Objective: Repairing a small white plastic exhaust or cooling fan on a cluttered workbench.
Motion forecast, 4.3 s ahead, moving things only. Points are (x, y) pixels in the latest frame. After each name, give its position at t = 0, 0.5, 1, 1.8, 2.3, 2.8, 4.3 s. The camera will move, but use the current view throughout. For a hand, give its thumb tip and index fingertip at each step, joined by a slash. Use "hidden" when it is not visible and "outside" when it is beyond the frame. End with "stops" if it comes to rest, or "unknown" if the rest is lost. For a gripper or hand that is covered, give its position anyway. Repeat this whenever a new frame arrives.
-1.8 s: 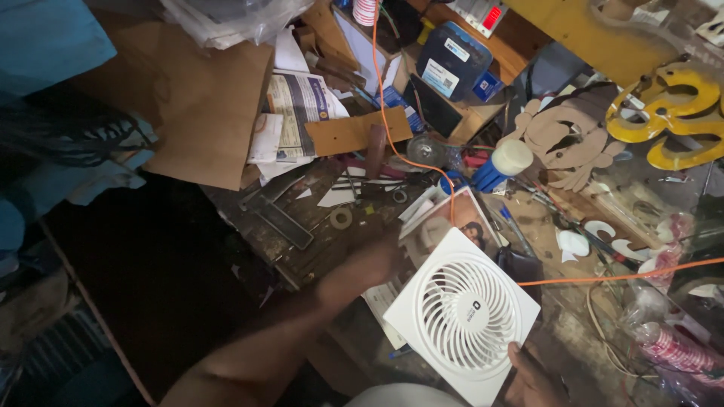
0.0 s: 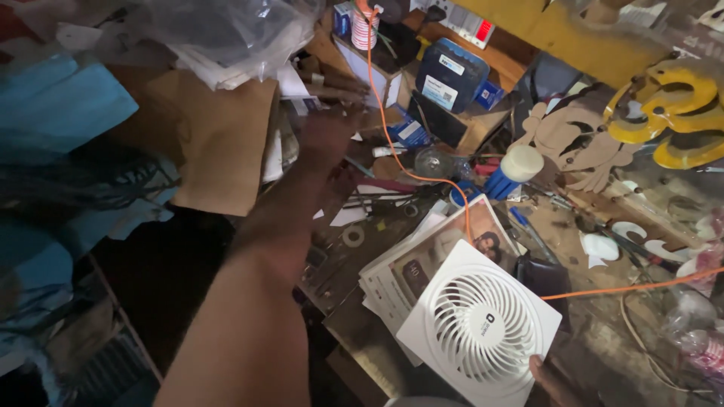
short red pencil: hidden hidden hidden hidden hidden (522, 359) outside
left hand: (346, 125)/(356, 105) (364, 143)/(362, 123) (345, 166)/(345, 151) (355, 179)/(351, 165) (355, 181)/(350, 178) (488, 349)/(497, 345) (431, 198)/(429, 195)

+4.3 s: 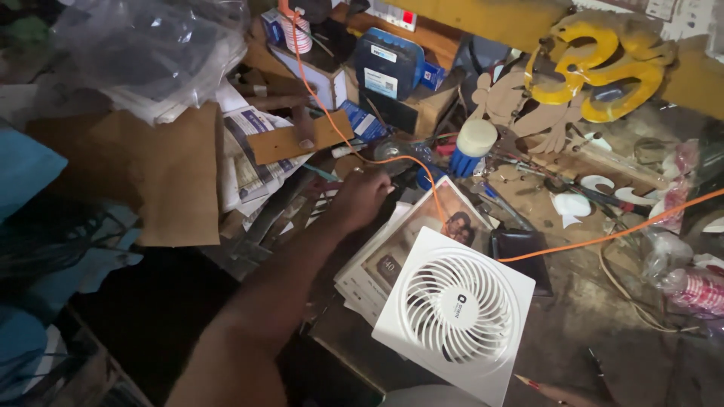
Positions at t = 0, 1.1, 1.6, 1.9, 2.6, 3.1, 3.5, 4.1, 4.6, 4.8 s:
short red pencil: (540, 388) outside outside outside outside outside outside outside outside outside
black pencil sharpener: hidden (507, 372) (505, 392) outside outside outside outside hidden hidden hidden
left hand: (389, 191)/(387, 188) (506, 398)/(522, 374) outside/(516, 389) outside outside outside outside outside outside outside
right hand: (588, 395)/(569, 371) outside outside outside outside outside outside outside outside outside

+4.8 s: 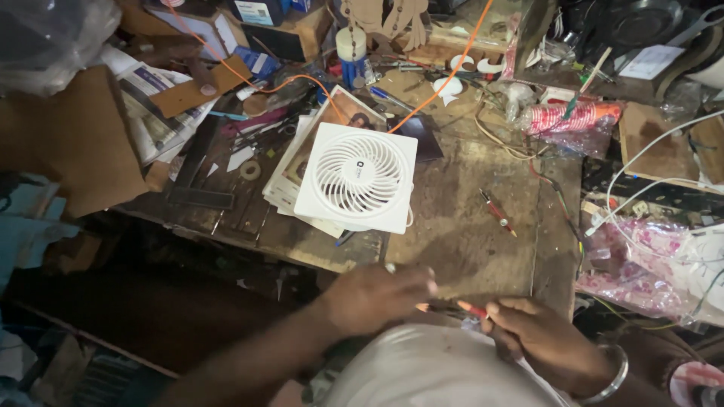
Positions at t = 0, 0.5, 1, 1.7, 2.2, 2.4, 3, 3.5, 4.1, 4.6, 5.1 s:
white plastic exhaust fan: (358, 176) (358, 176) (358, 176) (336, 157) (319, 149) stops
stack of folded newspapers: (303, 158) (303, 158) (303, 158) (288, 140) (284, 110) stops
short red pencil: (474, 310) (481, 292) (483, 295) (485, 299) (493, 294) (509, 299) (519, 297) (521, 300) (502, 281) (521, 269) (539, 260)
dark leather wallet: (416, 137) (416, 137) (416, 137) (416, 137) (407, 129) (410, 126) (402, 124) hidden hidden (215, 135) (215, 135)
left hand: (411, 311)/(430, 296) (385, 310)/(387, 302) (399, 289)/(400, 269) (405, 231)/(409, 211) (437, 175)/(437, 159) (434, 163)/(425, 131) (421, 144)/(416, 129) (348, 97)/(339, 91) (277, 115)/(262, 104) (450, 149)/(448, 143) (435, 96)/(429, 97)
right hand: (490, 306)/(484, 330) (497, 296)/(484, 311) (497, 368)/(490, 370) (496, 311)/(486, 309) (507, 308)/(495, 303) (520, 315)/(508, 313) (529, 314)/(522, 309) (531, 316)/(525, 310) (512, 297)/(502, 284) (532, 290)/(519, 278) (549, 279)/(538, 270)

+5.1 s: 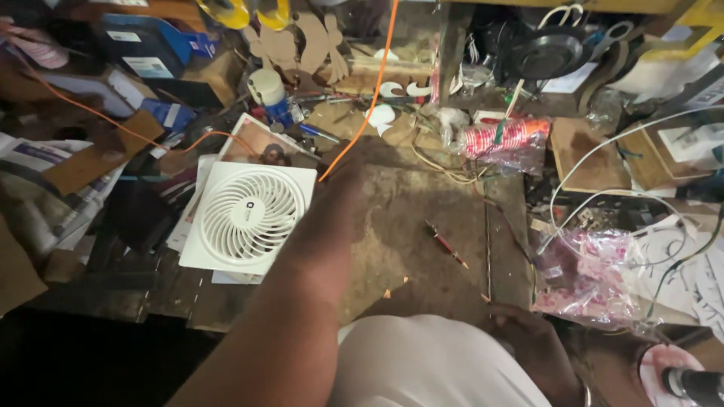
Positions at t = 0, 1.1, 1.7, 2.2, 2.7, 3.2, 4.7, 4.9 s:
short red pencil: (489, 302) (459, 298) (443, 323) (451, 335) (469, 347) (455, 354) (419, 381) (426, 382)
long red striped pencil: hidden (382, 282) (361, 304) (369, 242) (300, 281) (286, 294) (283, 307) (283, 307)
left hand: (359, 146)/(355, 147) (373, 226)/(371, 225) (347, 247)/(345, 246) (331, 215)/(323, 217) (309, 323)/(305, 325) (287, 344)/(291, 326) (414, 399)/(407, 377) outside/(406, 383)
right hand: (502, 323)/(490, 313) (469, 313)/(459, 302) (455, 336)/(445, 325) (462, 349)/(456, 338) (478, 362)/(473, 353) (464, 366)/(459, 362) (441, 384)/(434, 371) (443, 382)/(437, 384)

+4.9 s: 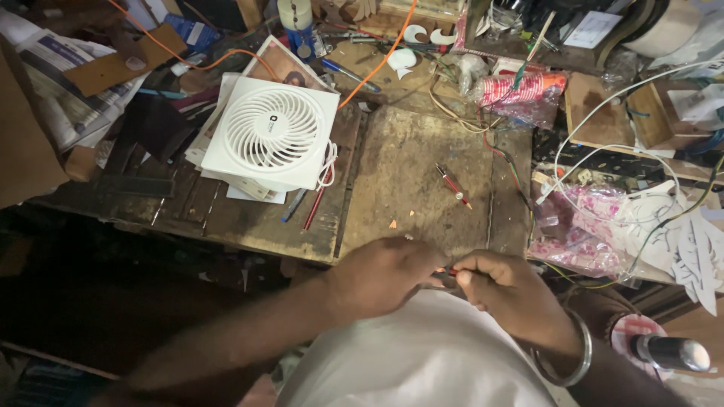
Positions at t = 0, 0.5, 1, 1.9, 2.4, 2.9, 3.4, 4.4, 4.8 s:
short red pencil: (449, 271) (448, 269) (470, 256) (474, 222) (477, 197) stops
black pencil sharpener: (434, 272) hidden hidden (298, 250) (342, 224) (367, 227) (379, 250) (399, 281) (391, 284)
drawing compass with red pencil: (454, 185) (454, 185) (454, 185) (445, 188) (403, 210) (407, 235) (398, 254) (413, 282) (407, 286)
left hand: (438, 286)/(435, 265) (408, 267)/(424, 251) (315, 246)/(320, 224) (305, 257)/(296, 237) (350, 236)/(348, 218) (371, 239)/(374, 223) (382, 252)/(392, 251) (402, 281)/(408, 288) (398, 274)/(404, 279)
right hand: (462, 277)/(453, 281) (463, 266)/(454, 284) (483, 263)/(470, 269) (453, 194)/(438, 188) (410, 214)/(397, 197) (416, 243)/(409, 220) (416, 265)/(409, 257) (432, 294)/(425, 280) (415, 290)/(410, 269)

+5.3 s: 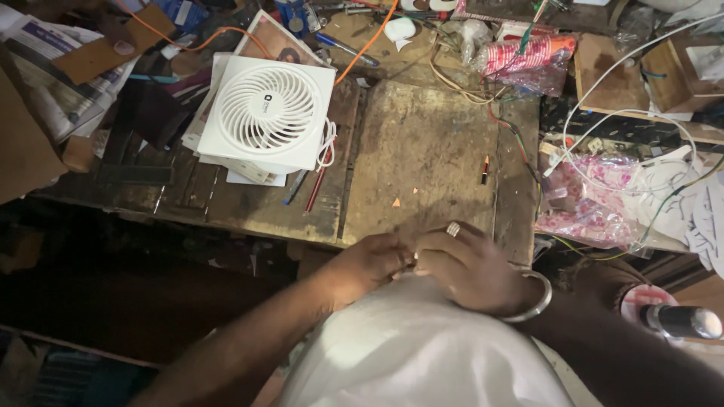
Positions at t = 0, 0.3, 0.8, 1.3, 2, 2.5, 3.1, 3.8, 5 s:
black pencil sharpener: (399, 260) (400, 258) (394, 244) (413, 240) (417, 238) (419, 236) (422, 235) (426, 233) (425, 227)
drawing compass with red pencil: (415, 258) (426, 259) (428, 249) (448, 254) (458, 266) (450, 245) (478, 274) (477, 257) (455, 232)
left hand: (411, 259)/(411, 269) (411, 262)/(414, 261) (415, 260)/(411, 243) (422, 259)/(425, 238) (405, 277)/(419, 264) (405, 228)/(415, 242) (415, 278)/(454, 263) (422, 248)/(438, 231) (419, 209)/(423, 231)
right hand: (427, 274)/(422, 260) (437, 265)/(437, 249) (440, 257)/(435, 250) (450, 258)/(444, 265) (456, 258)/(457, 269) (464, 257)/(457, 246) (479, 270)/(479, 279) (483, 267)/(479, 262) (469, 240)/(462, 229)

